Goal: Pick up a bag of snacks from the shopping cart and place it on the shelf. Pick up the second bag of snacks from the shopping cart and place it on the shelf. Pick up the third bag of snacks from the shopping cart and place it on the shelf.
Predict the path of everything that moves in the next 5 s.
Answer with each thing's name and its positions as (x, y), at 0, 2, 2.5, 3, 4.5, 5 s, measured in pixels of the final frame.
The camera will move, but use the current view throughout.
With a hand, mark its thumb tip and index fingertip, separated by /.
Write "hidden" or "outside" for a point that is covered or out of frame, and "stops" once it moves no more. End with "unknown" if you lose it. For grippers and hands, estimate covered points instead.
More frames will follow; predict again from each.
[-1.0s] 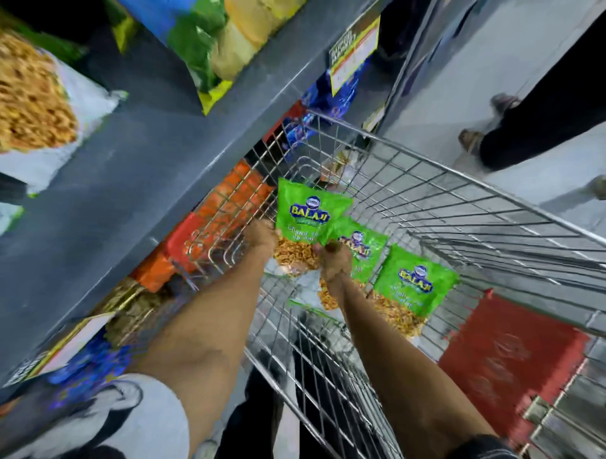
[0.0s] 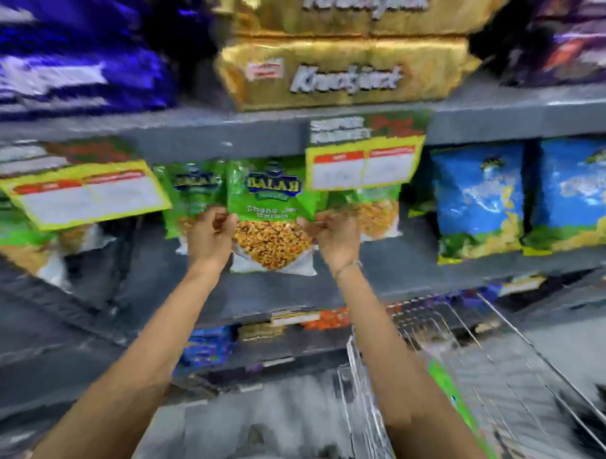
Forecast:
green Balaji snack bag: (275, 217) hidden hidden (241, 260) stops
green Balaji snack bag: hidden hidden (454, 400) (425, 279) (252, 220) (252, 220)

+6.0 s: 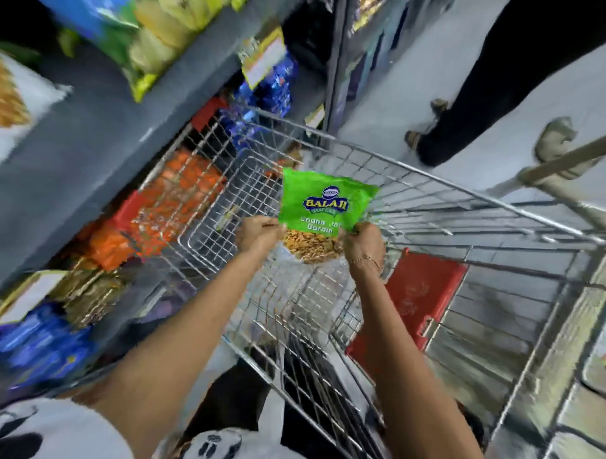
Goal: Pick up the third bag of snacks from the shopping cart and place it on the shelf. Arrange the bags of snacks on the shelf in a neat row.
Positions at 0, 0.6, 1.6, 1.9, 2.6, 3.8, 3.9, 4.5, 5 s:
green Balaji snack bag: (320, 221) (1, 113) outside outside outside outside outside outside outside
left hand: (285, 228)/(278, 221) outside outside outside (7, 152)/outside (30, 170)/outside (22, 185)/outside outside outside
right hand: (339, 231)/(345, 238) outside/(13, 108) outside (22, 151)/(9, 155) outside/(14, 60) outside outside outside outside

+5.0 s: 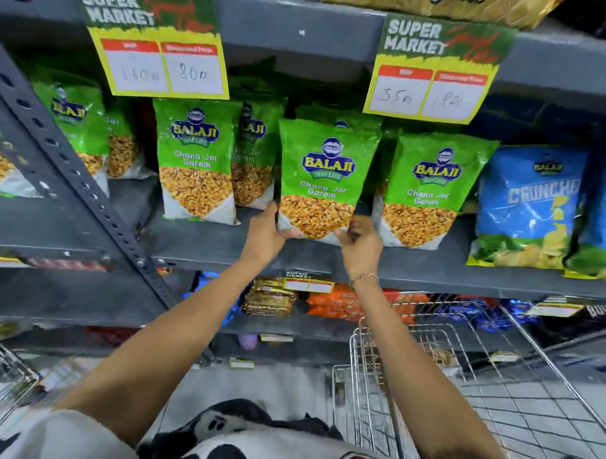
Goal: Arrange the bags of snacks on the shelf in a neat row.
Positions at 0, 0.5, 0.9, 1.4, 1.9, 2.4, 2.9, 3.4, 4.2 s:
green Balaji snack bag: (197, 159) (197, 159) (197, 159) (197, 159) (197, 159) (206, 168) (236, 172) stops
green Balaji snack bag: (322, 182) (333, 186) (333, 185) (330, 182) (336, 182) stops
left hand: (304, 230)/(282, 214) (314, 232)/(290, 225) (316, 235)/(290, 222) (316, 236)/(293, 220) (199, 191)/(194, 181) (194, 218)/(181, 211) (220, 217)/(203, 207) (220, 220)/(206, 209) (219, 223)/(203, 207)
right hand: (337, 231)/(349, 224) (375, 129)/(377, 123) (379, 125)/(382, 114) (336, 119)/(345, 117) (250, 187)/(256, 183) (232, 217)/(239, 217) (262, 99)/(275, 78) (274, 104)/(269, 107) (234, 112)/(240, 108)

